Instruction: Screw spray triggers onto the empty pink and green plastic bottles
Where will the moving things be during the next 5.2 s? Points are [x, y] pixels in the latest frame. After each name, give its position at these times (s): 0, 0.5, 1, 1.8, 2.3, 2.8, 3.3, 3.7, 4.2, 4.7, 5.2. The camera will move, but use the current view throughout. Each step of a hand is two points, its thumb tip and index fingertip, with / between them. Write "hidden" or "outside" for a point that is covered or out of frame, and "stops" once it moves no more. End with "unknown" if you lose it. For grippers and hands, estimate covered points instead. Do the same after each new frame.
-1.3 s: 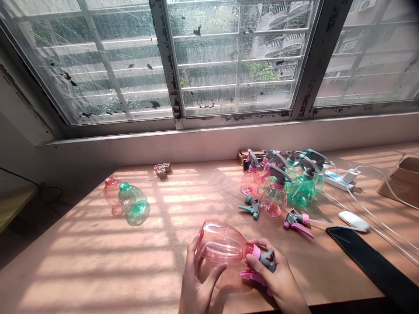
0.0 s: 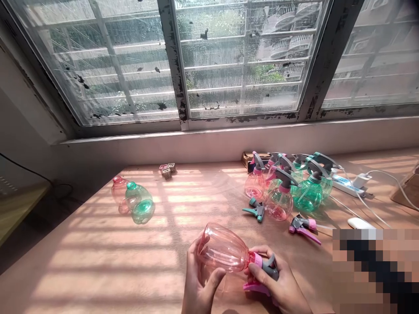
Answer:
translucent pink plastic bottle: [225, 248] [225, 246] [225, 247] [225, 249] [228, 245] [225, 250] [226, 251] [229, 255] [229, 250] [228, 258] [226, 257]
pink and grey spray trigger: [268, 269] [268, 267] [268, 266] [268, 268] [269, 267] [268, 273] [267, 276] [273, 279] [271, 277] [270, 280] [268, 280]
left hand: [219, 262]/[203, 237] [218, 256]/[203, 238] [220, 264]/[203, 238] [220, 263]/[204, 238] [220, 263]/[205, 234] [221, 262]/[204, 237] [220, 274]/[203, 239] [222, 275]/[207, 236] [218, 265]/[207, 235] [215, 273]/[201, 237] [211, 265]/[203, 235]
right hand: [250, 261]/[248, 255] [250, 259]/[249, 253] [251, 259]/[250, 252] [251, 261]/[248, 256] [253, 259]/[250, 255] [250, 264]/[249, 262] [258, 254]/[250, 261] [261, 250]/[254, 255] [260, 251]/[253, 254] [257, 253]/[252, 263] [256, 253]/[250, 268]

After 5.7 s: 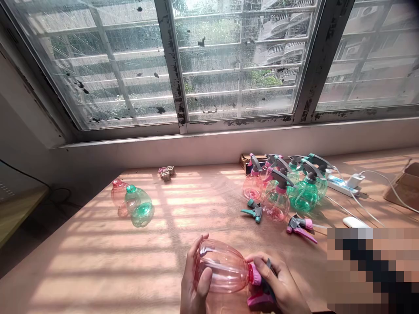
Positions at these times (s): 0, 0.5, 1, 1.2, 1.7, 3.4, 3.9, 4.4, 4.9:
translucent pink plastic bottle: [223, 267] [223, 273] [222, 272] [220, 279] [213, 262] hidden [305, 215] [309, 214] [309, 214]
pink and grey spray trigger: [266, 283] [267, 284] [266, 285] [265, 283] [261, 259] hidden [327, 196] stops
pink and grey spray trigger: [299, 225] [299, 225] [299, 225] [299, 225] [299, 225] [299, 225] [299, 225] [299, 225] [273, 243]
left hand: [206, 262]/[202, 238] [207, 273]/[204, 246] [211, 268]/[203, 243] [212, 279]/[201, 250] [193, 256]/[191, 240] [217, 259]/[218, 244] [223, 262]/[223, 247] [228, 264]/[226, 248] [131, 210]/[128, 203]
right hand: [251, 257]/[244, 266] [255, 253]/[243, 256] [251, 256]/[241, 265] [250, 251]/[241, 266] [265, 249]/[248, 264] unknown

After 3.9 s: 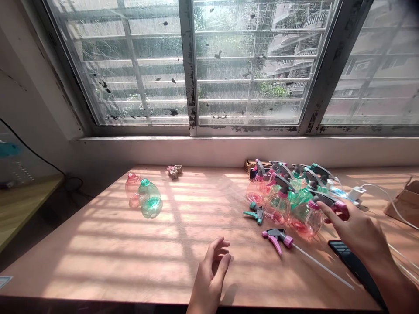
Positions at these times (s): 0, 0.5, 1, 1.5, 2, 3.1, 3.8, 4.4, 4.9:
translucent pink plastic bottle: [133, 189] [133, 189] [133, 189] [125, 201] hidden [224, 240] [224, 241] [223, 243] [229, 239]
pink and grey spray trigger: [277, 235] [277, 235] [274, 241] [286, 246] [340, 260] [305, 244] [268, 245] [262, 251] [265, 257]
left hand: [227, 252]/[227, 241] [232, 255]/[230, 242] [148, 199]/[144, 193] [131, 187]/[124, 180] unknown
right hand: [319, 203]/[327, 203] [289, 251]/[294, 238] [274, 251]/[275, 238] [286, 258]/[289, 240] [366, 274]/[317, 251] [308, 246]/[296, 233] [262, 250]/[258, 238] [252, 254]/[251, 246] [251, 256]/[253, 251]

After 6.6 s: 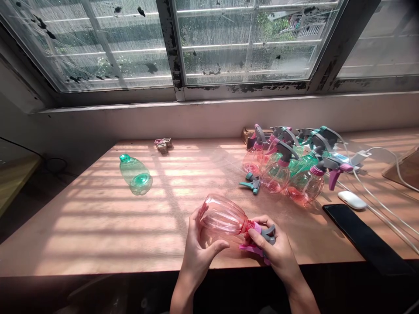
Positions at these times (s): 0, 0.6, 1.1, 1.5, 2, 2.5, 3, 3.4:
left hand: [224, 237]/[204, 206] [223, 231]/[202, 206] [224, 232]/[204, 204] [223, 230]/[206, 204] [218, 227]/[204, 204] [219, 229]/[202, 206] [224, 236]/[204, 205] [224, 231]/[207, 204]

